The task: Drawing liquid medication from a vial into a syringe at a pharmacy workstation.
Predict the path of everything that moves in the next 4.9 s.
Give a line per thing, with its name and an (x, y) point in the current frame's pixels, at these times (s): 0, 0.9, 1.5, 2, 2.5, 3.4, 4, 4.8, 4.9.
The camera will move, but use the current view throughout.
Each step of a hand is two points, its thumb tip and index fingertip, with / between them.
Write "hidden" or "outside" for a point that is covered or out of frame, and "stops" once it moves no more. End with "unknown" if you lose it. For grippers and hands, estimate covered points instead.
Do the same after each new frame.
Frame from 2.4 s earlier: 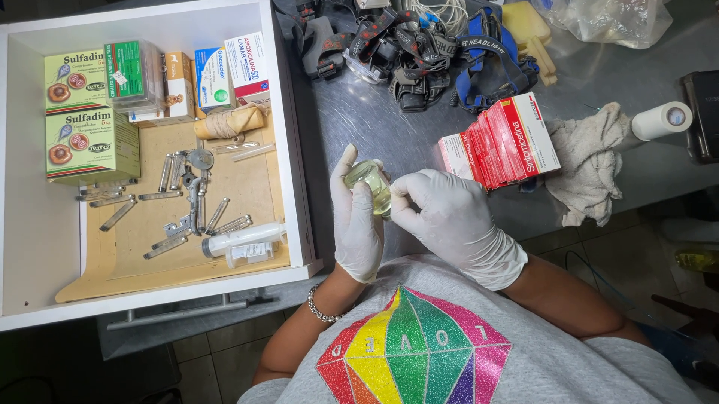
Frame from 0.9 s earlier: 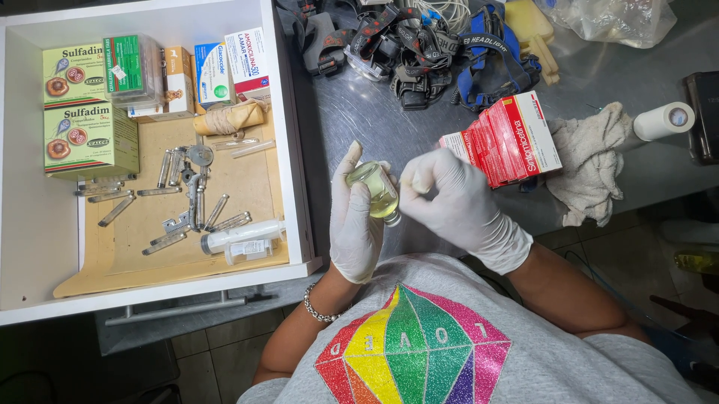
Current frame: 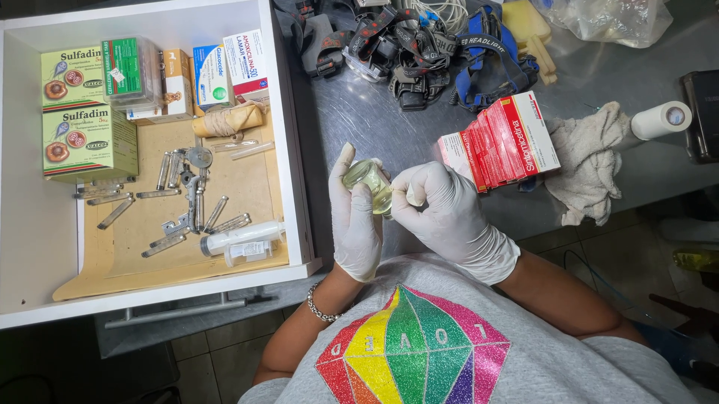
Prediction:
glass vial of yellowish liquid: (372, 187) (364, 183) (371, 184) (372, 187) (387, 182) (388, 190) (397, 193) stops
white paper vial label: hidden hidden hidden (378, 153) (388, 171) (394, 178) (406, 167) (411, 172) (416, 171)
left hand: (362, 186)/(347, 149) (353, 179)/(343, 142) (375, 177)/(358, 140) (365, 181)/(359, 141) (392, 193)/(371, 149) (402, 197)/(380, 157) (411, 208)/(390, 165) (415, 189)/(394, 157) (424, 195)/(399, 163)
right hand: (397, 184)/(417, 202) (385, 182)/(387, 163) (396, 167)/(413, 187) (391, 179)/(378, 161) (403, 172)/(397, 174) (403, 170)/(407, 177) (413, 147)/(414, 155) (422, 160)/(427, 166) (431, 149)/(435, 157)

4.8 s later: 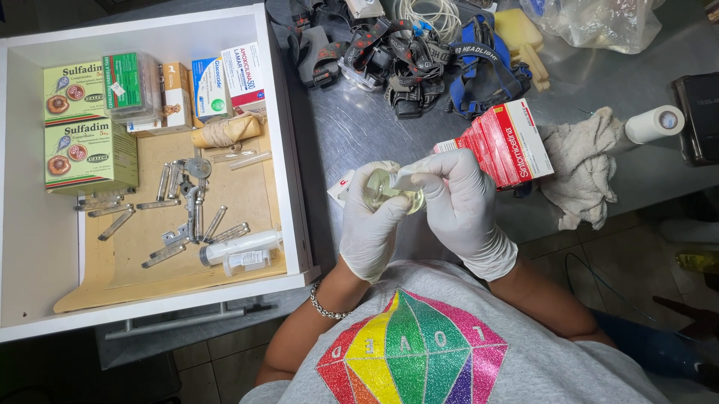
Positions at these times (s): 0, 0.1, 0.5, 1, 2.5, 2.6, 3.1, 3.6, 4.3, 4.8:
glass vial of yellowish liquid: (391, 192) (392, 196) (405, 208) (408, 177) (386, 221) (379, 205) (370, 189) (401, 217) (393, 214) (401, 211)
white paper vial label: (404, 181) (410, 180) (421, 165) (430, 166) (524, 106) (501, 122) (423, 227) (434, 225) hidden hidden
small round vial cap: hidden hidden (436, 215) (421, 210) (416, 245) (412, 225) (407, 194) (411, 199) (404, 195) (412, 196)
left hand: (409, 196)/(389, 166) (419, 203)/(394, 171) (423, 222)/(400, 184) (417, 219)/(400, 165) (387, 240)/(386, 184) (375, 221)/(373, 172) (361, 201)/(346, 160) (434, 239)/(413, 182) (418, 226)/(401, 195) (416, 220)/(401, 191)
right hand: (415, 169)/(420, 174) (424, 158)/(428, 165) (438, 132)/(439, 141) (448, 147)/(448, 156) (576, 63)/(571, 67) (540, 92)/(535, 64) (421, 209)/(399, 174) (427, 209)/(409, 186) (410, 222)/(406, 203) (438, 184)/(427, 175)

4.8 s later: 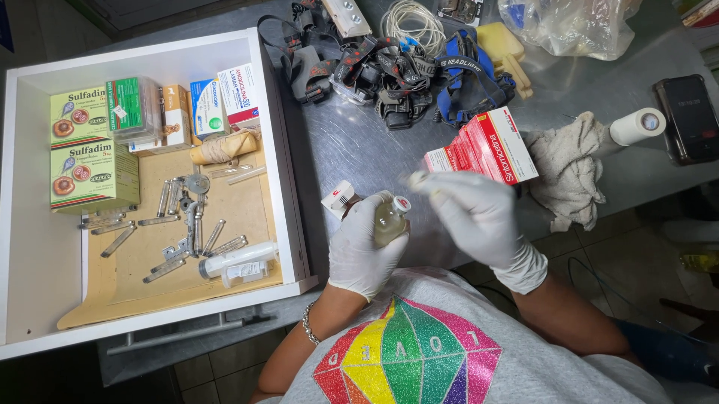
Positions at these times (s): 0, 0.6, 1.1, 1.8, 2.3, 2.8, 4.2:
glass vial of yellowish liquid: (391, 219) (383, 210) (388, 219) (372, 225) (383, 239) (361, 246) (418, 234)
white paper vial label: hidden hidden (406, 184) (403, 220) (414, 251) (390, 245) (674, 182)
small round vial cap: (401, 203) (410, 191) (417, 180) (414, 222) hidden hidden hidden
left hand: (405, 226)/(390, 199) (399, 223)/(382, 200) (418, 227)/(397, 196) (411, 243)/(395, 203) (409, 246)/(410, 227) (391, 249)/(380, 223) (446, 249)/(434, 219)
right hand: (422, 191)/(411, 183) (388, 180)/(380, 182) (418, 154)/(406, 182) (402, 234)/(416, 187) (436, 266)/(459, 234) (402, 250)/(398, 243) (676, 186)/(701, 186)

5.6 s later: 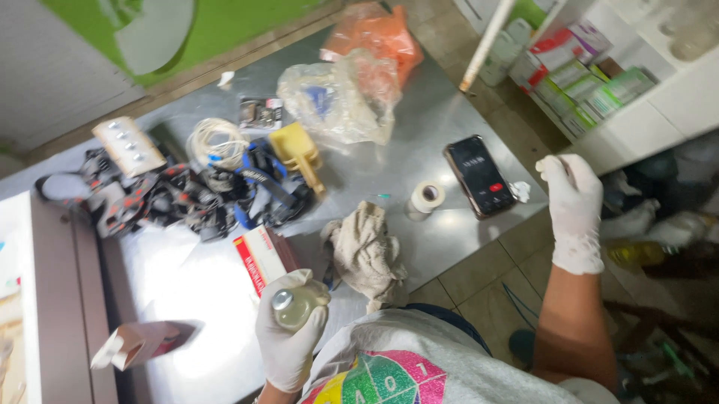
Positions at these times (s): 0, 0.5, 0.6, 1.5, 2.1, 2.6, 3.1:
glass vial of yellowish liquid: (293, 307) outside outside outside outside outside outside
left hand: (324, 308)/(303, 283) outside/(171, 384) outside outside outside outside outside
right hand: (550, 165)/(540, 166) (270, 391)/(265, 389) outside outside outside outside outside

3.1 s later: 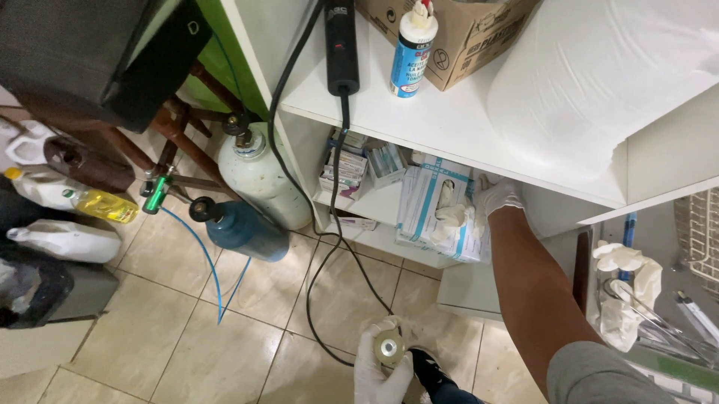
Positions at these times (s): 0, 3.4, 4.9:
glass vial of yellowish liquid: (389, 347) outside outside
left hand: (406, 360)/(396, 328) outside outside
right hand: (513, 189)/(500, 179) outside outside

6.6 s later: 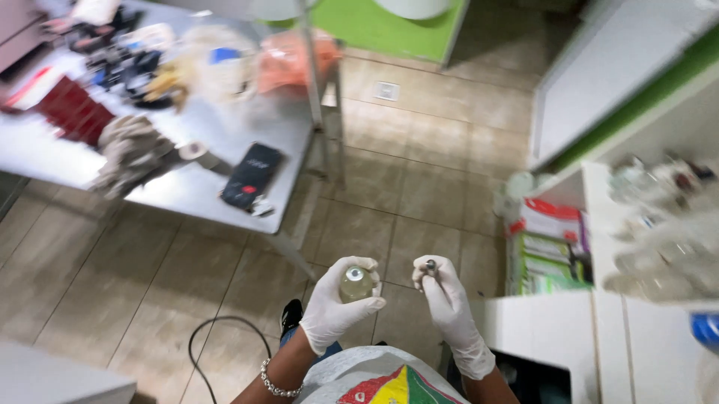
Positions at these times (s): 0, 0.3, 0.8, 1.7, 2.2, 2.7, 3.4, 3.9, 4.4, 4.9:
glass vial of yellowish liquid: (356, 284) (179, 287) outside outside outside outside outside outside outside outside
plastic syringe: (431, 268) (248, 251) (150, 113) outside outside outside outside outside outside outside
needle with green hub: hidden (188, 136) (188, 136) (86, 113) (21, 98) (47, 100) (64, 114) (47, 110) (45, 109) (39, 113)
left hand: (382, 303)/(371, 270) (206, 286)/(193, 264) (33, 243)/(16, 228) outside outside outside outside outside outside outside
right hand: (427, 273)/(415, 269) (263, 257)/(253, 256) (156, 128)/(170, 123) (17, 68)/(30, 59) outside outside outside outside outside outside

